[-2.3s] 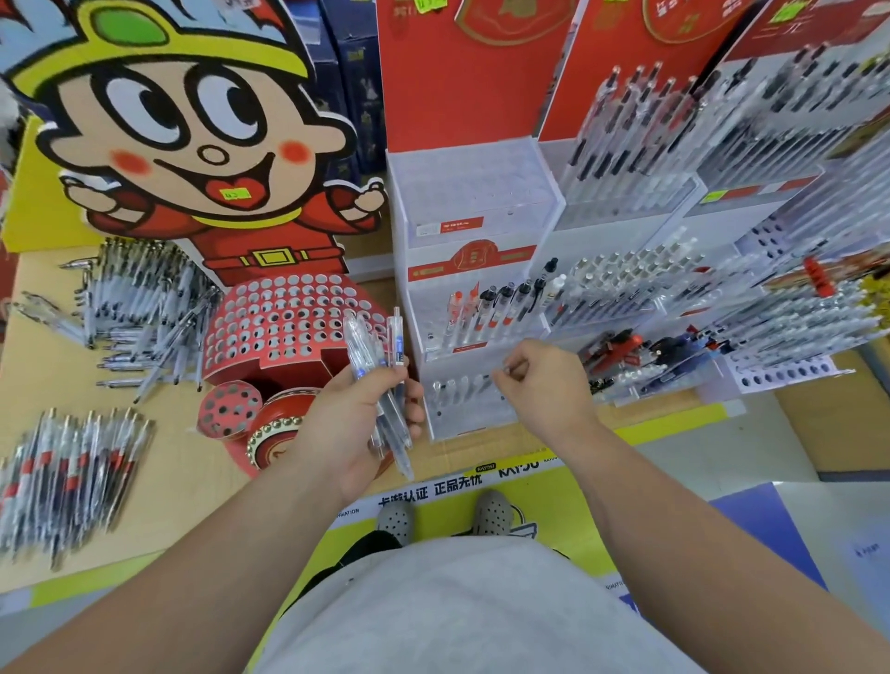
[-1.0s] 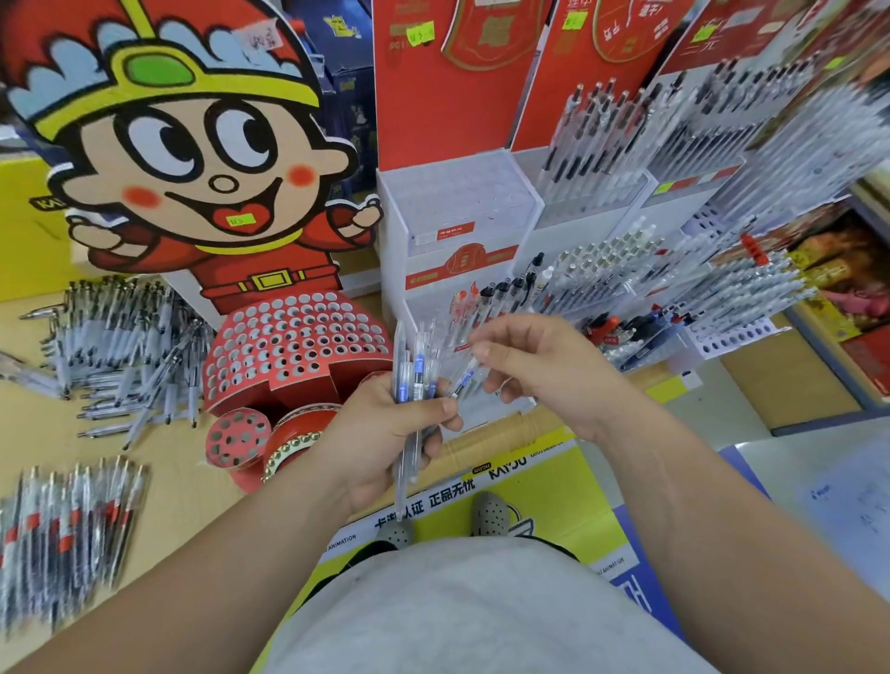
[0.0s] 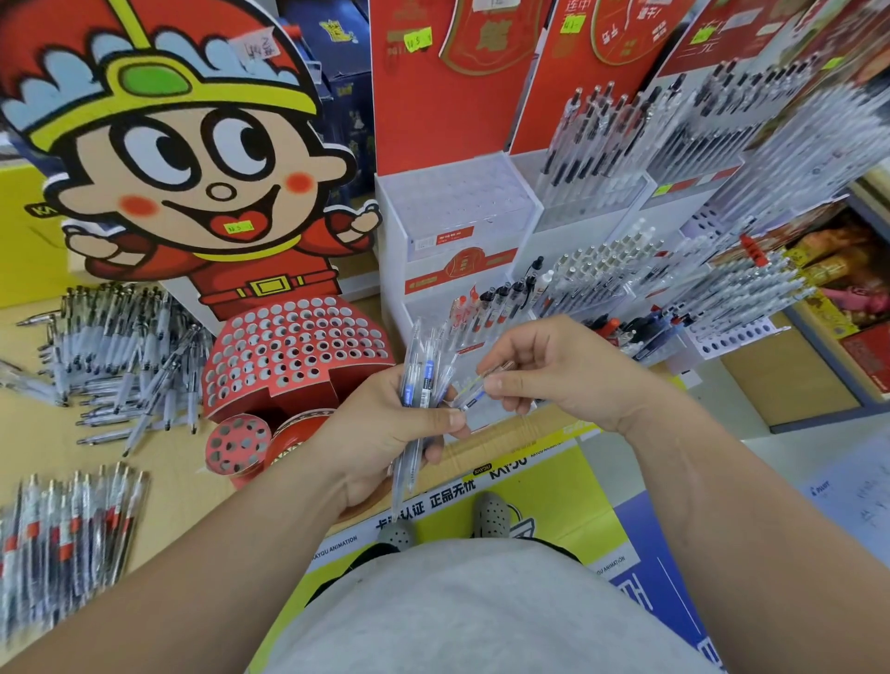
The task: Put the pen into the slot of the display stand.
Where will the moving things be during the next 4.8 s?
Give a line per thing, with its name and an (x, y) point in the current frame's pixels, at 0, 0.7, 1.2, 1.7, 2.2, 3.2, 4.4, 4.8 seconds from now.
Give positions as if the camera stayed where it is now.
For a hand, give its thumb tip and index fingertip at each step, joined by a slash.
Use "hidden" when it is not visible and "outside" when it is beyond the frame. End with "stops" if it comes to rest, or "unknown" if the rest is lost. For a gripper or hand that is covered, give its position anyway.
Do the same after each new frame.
bunch of clear pens with blue labels: (419, 399) (445, 391) (439, 408) (431, 423) (442, 419) (479, 413) (437, 411) (460, 419)
clear pen with blue label: (473, 391) (509, 377) (542, 347) (517, 359) (496, 374) hidden hidden hidden
clear pen with blue label: hidden hidden hidden hidden hidden (553, 362) (514, 363) (516, 361)
left hand: (465, 422)/(455, 402) (485, 395)/(476, 385) (473, 389)/(463, 387) (452, 392)/(445, 393) (457, 401)/(465, 390) (500, 389)/(502, 385) (452, 386)/(461, 379) (477, 393)/(490, 385)
right hand: (484, 384)/(482, 375) (535, 338)/(534, 349) (546, 339)/(538, 333) (521, 348)/(503, 348) (519, 364)/(501, 370) (585, 316)/(586, 321) (508, 361)/(517, 354) (509, 364)/(518, 347)

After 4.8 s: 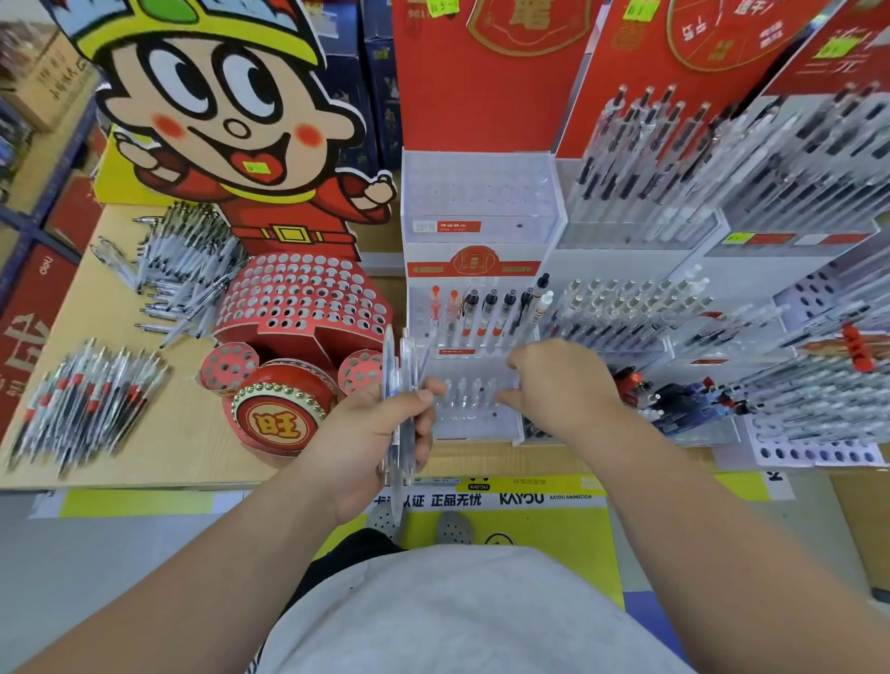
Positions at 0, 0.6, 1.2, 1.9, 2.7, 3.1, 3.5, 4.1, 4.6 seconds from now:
bunch of clear pens with blue labels: (400, 414) (449, 402) (446, 381) (451, 379) (398, 403) (385, 408) (389, 408) (394, 413) (409, 413)
clear pen with blue label: hidden (521, 373) (530, 362) (542, 425) (529, 372) (526, 380) (517, 385) (513, 390) hidden
left hand: (428, 394)/(446, 392) (483, 388)/(490, 393) (478, 378)/(482, 372) (497, 374)/(497, 369) (417, 368)/(445, 374) (404, 381)/(431, 384) (406, 387)/(434, 384) (413, 390)/(438, 388) (436, 400)/(460, 396)
right hand: (495, 382)/(516, 369) (561, 340)/(557, 343) (576, 327)/(597, 357) (514, 409)/(509, 404) (544, 362)/(533, 350) (539, 368)/(534, 359) (520, 377)/(521, 369) (510, 391)/(513, 370) (524, 369)/(527, 346)

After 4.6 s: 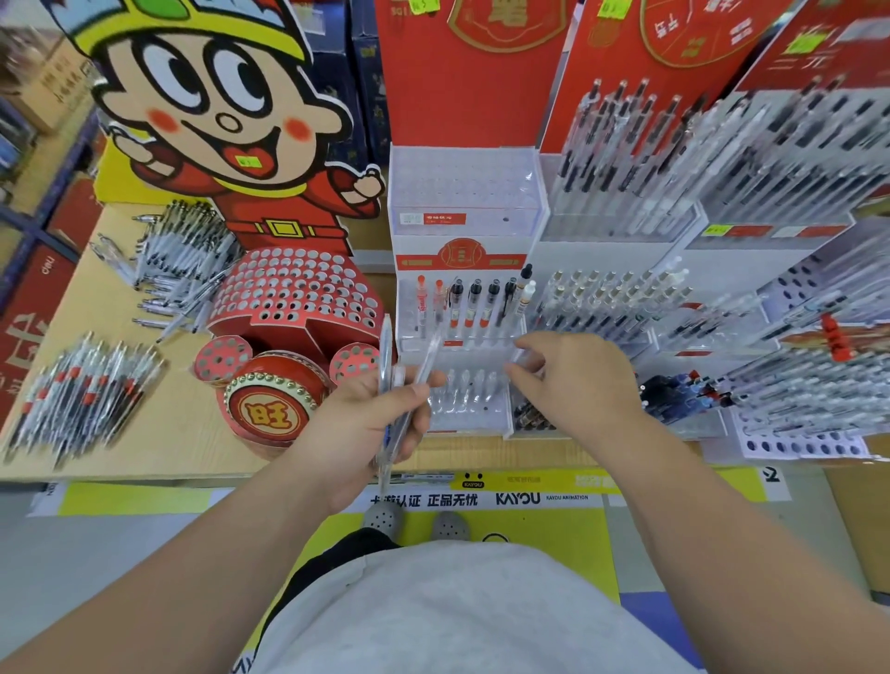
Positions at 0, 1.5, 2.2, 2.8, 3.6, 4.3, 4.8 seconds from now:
bunch of clear pens with blue labels: (395, 400) (331, 379) (265, 378) (258, 380) (281, 383) (333, 364) hidden
clear pen with blue label: (420, 382) (383, 380) (414, 391) (405, 390) hidden hidden hidden
clear pen with blue label: hidden hidden hidden hidden (290, 382) (367, 357) (440, 390)
left hand: (422, 387)/(445, 384) (371, 362)/(376, 396) (284, 348)/(318, 357) (275, 345)/(307, 349) (325, 359)/(338, 369) (348, 373)/(349, 390) (343, 354)/(358, 375)
right hand: (509, 359)/(513, 337) (436, 339)/(428, 343) (427, 382)/(436, 378) (402, 392)/(409, 394) (327, 332)/(323, 343) (394, 338)/(390, 341) (471, 372)/(471, 357)

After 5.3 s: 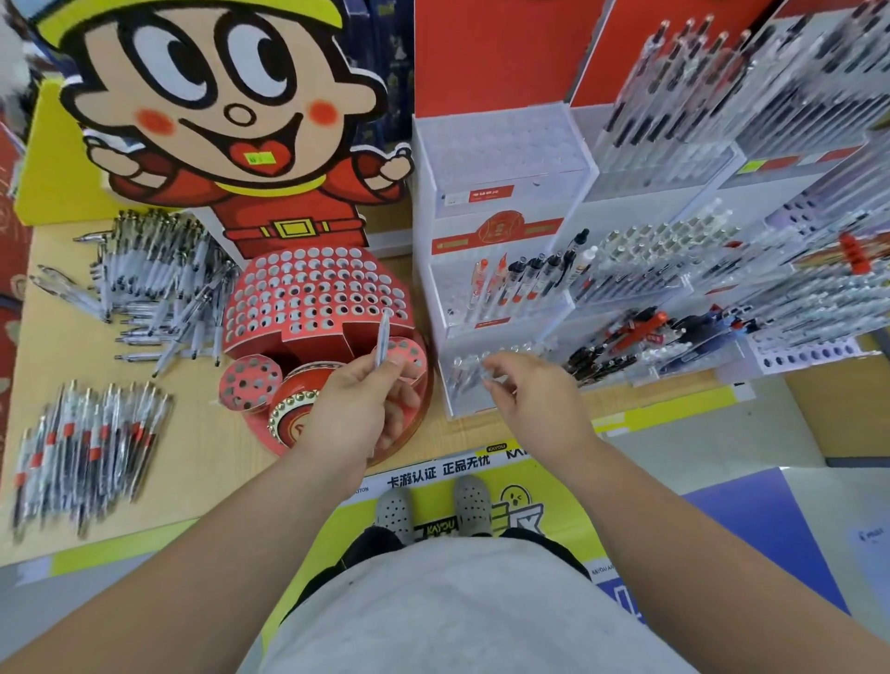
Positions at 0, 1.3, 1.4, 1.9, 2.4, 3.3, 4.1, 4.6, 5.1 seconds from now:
clear pen with blue label: (382, 347) (378, 350) (379, 349) (377, 392) (439, 382) (541, 358) (512, 362) (497, 360) (490, 369)
left hand: (395, 356)/(416, 373) (390, 362)/(411, 375) (391, 362)/(412, 375) (383, 365)/(417, 385) (427, 368)/(454, 397) (524, 348)/(532, 372) (459, 379)/(457, 369) (460, 379)/(459, 373) (461, 380)/(460, 376)
right hand: (489, 378)/(483, 360) (457, 374)/(463, 350) (461, 371)/(463, 358) (450, 378)/(460, 364) (476, 343)/(480, 346) (533, 378)/(531, 365) (512, 370)/(515, 363) (499, 370)/(497, 356) (486, 380)/(489, 366)

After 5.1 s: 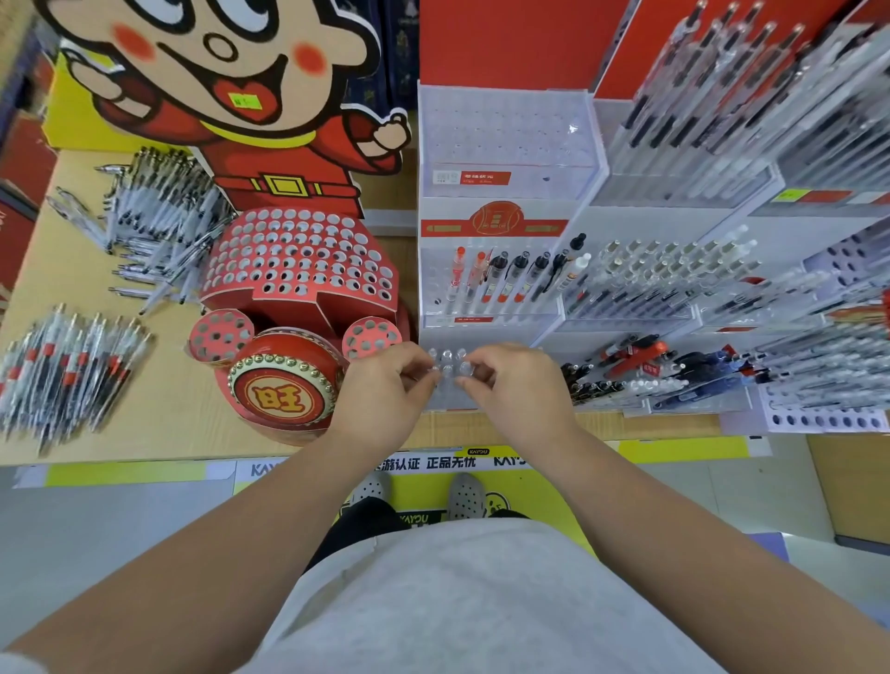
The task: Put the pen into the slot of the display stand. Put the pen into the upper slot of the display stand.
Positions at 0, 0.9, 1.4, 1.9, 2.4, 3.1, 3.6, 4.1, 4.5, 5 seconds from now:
left hand: (432, 374)/(431, 369) (429, 373)/(428, 369) (355, 354)/(352, 355) (68, 337)/(57, 350) outside (4, 347)/(4, 337) (37, 355)/(27, 341) (60, 358)/(36, 341) (63, 359)/(37, 340) (65, 357)/(46, 347)
right hand: (458, 379)/(464, 365) (453, 376)/(469, 380) (408, 340)/(418, 336) (104, 323)/(137, 320) (72, 335)/(118, 330) (78, 351)/(152, 350) (71, 356)/(150, 354) (84, 369)/(138, 354) (99, 365)/(134, 354) (77, 359)/(106, 351)

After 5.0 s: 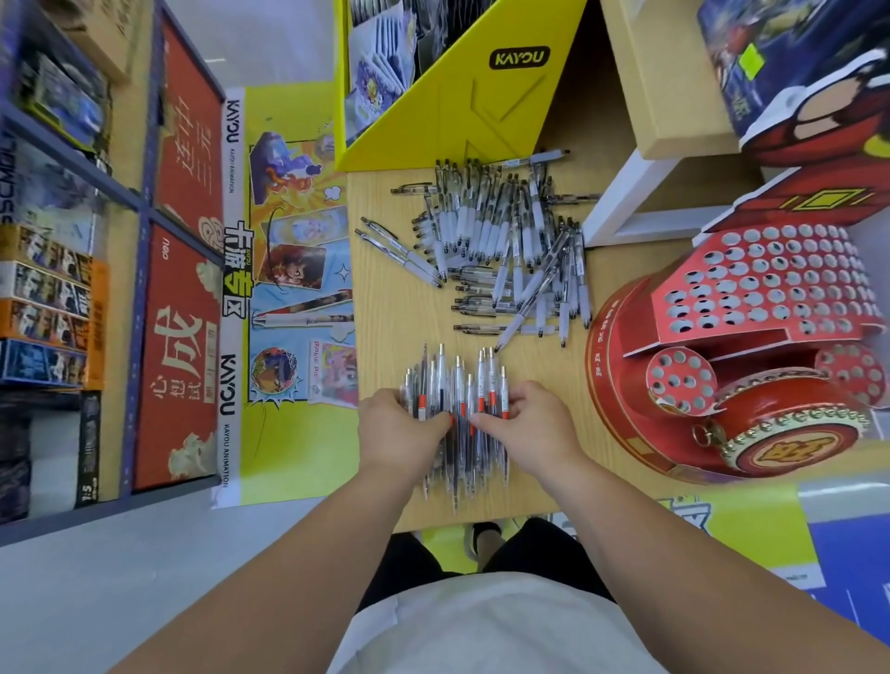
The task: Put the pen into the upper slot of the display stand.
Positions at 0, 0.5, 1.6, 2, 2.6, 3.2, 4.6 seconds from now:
bunch of clear pens with red labels: (453, 418) (459, 417) (453, 419) (450, 420) (504, 381) (605, 405) outside
left hand: (446, 409)/(402, 396) (439, 403)/(416, 405) (406, 418)/(409, 409) (412, 423)/(410, 400) (498, 381)/(500, 369) (693, 383)/(580, 347) outside
right hand: (471, 412)/(497, 400) (479, 414)/(496, 392) (478, 413)/(496, 402) (494, 416)/(511, 387) (522, 388)/(526, 362) (598, 421)/(621, 423) outside

